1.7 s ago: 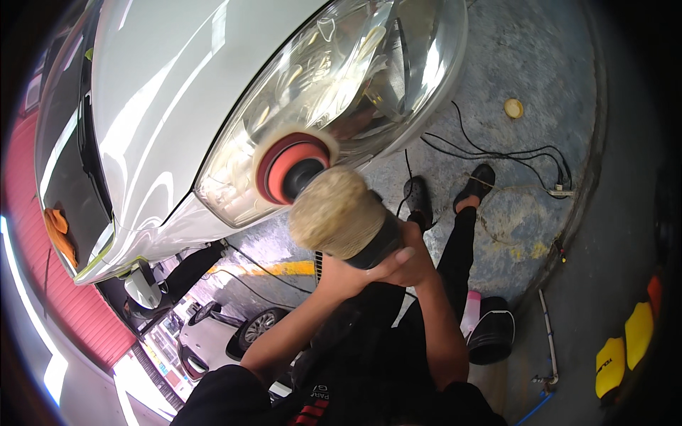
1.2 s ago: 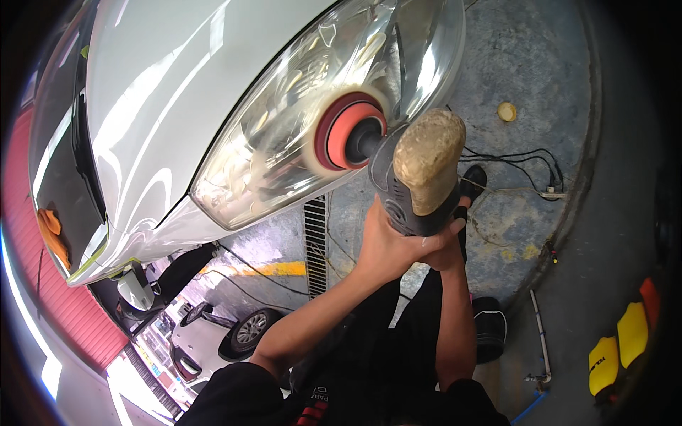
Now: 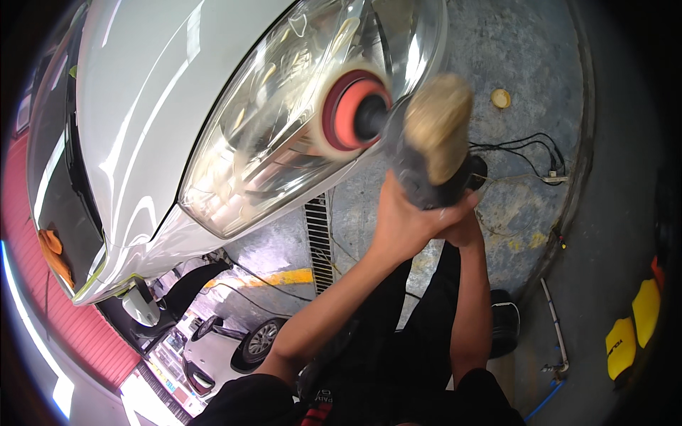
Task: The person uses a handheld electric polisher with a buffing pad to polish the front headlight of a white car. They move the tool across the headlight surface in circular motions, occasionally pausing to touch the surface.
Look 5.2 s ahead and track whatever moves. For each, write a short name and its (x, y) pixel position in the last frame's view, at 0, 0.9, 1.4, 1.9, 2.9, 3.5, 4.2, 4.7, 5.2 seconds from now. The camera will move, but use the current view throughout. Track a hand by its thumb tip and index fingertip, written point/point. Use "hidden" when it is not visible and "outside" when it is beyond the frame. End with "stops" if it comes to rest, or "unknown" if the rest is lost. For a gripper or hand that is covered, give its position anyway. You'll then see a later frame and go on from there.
gray electric polisher with red buffing pad: (418, 141) (344, 202) (355, 197) (457, 49) (413, 139) (349, 196) (391, 148) (462, 84) (359, 201)
left hand: (471, 207)/(443, 167) (405, 249)/(383, 220) (438, 228)/(412, 196) (526, 103)/(490, 82) (476, 199)/(446, 172) (415, 244)/(395, 211) (466, 200)/(441, 179) (514, 135)/(477, 108) (433, 216)/(405, 204)
right hand: (410, 231)/(412, 184) (356, 268)/(359, 218) (396, 249)/(389, 198) (481, 158)/(466, 105) (417, 233)/(413, 179) (372, 260)/(372, 206) (416, 242)/(408, 187) (456, 177)/(451, 131) (389, 246)/(379, 202)

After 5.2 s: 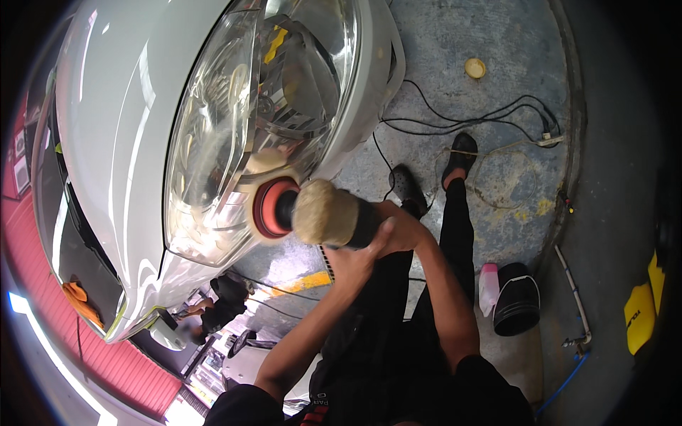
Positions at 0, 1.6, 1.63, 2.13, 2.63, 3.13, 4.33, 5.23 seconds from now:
gray electric polisher with red buffing pad: (325, 214) (433, 57) (437, 30) (410, 121) (433, 36) (365, 158) (286, 198) (262, 175)
left hand: (394, 219)/(370, 209) (473, 102)/(418, 85) (479, 84)/(423, 71) (464, 160)/(392, 127) (483, 82)/(406, 77) (406, 219)/(365, 171) (310, 259)/(312, 204) (265, 213)/(294, 187)
right hand: (368, 250)/(351, 209) (420, 166)/(413, 127) (426, 154)/(419, 117) (425, 223)/(409, 170) (450, 156)/(440, 114) (404, 271)/(394, 217) (363, 306)/(348, 230) (360, 305)/(348, 186)

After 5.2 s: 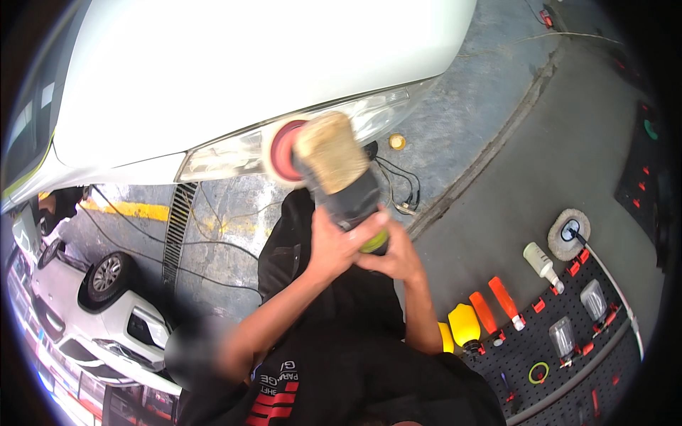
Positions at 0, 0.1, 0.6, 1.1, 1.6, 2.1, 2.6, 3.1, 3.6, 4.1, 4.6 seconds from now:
gray electric polisher with red buffing pad: (334, 168) (376, 150) (370, 155) (375, 147) (294, 179) (355, 163) (262, 184) (383, 158) (319, 175) (353, 169) (357, 172)
left hand: (383, 216)/(373, 202) (420, 200)/(406, 188) (423, 197)/(406, 183) (422, 195)/(403, 183) (340, 232)/(332, 208) (382, 222)/(363, 190) (308, 232)/(307, 220) (403, 213)/(378, 188) (343, 234)/(328, 206) (378, 225)/(360, 189) (374, 226)/(356, 192)
right hand: (354, 256)/(361, 201) (382, 244)/(382, 206) (389, 245)/(388, 211) (392, 245)/(388, 219) (322, 270)/(324, 211) (343, 253)/(343, 215) (295, 270)/(301, 212) (390, 220)/(370, 193) (329, 247)/(308, 215) (362, 230)/(350, 195) (360, 233)/(350, 194)

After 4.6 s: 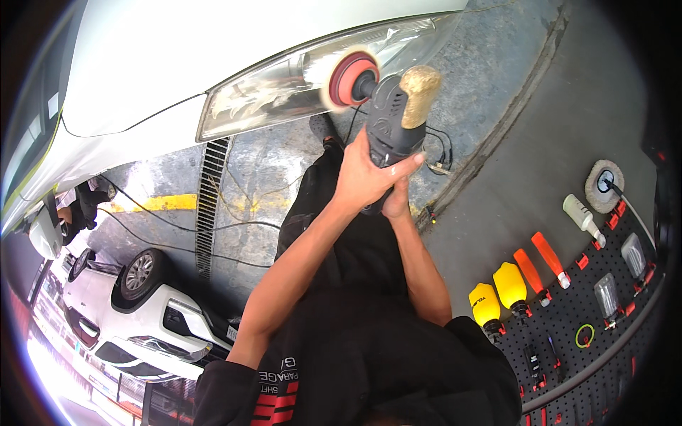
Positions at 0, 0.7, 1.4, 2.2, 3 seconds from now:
gray electric polisher with red buffing pad: (392, 109) (327, 130) (427, 85) (348, 119) (394, 94)
left hand: (421, 159)/(395, 129) (366, 177)/(342, 151) (460, 135)/(425, 111) (389, 169)/(364, 140) (420, 147)/(383, 105)
right hand: (404, 175)/(387, 139) (354, 188)/(324, 166) (449, 150)/(419, 129) (377, 186)/(354, 153) (434, 155)/(409, 136)

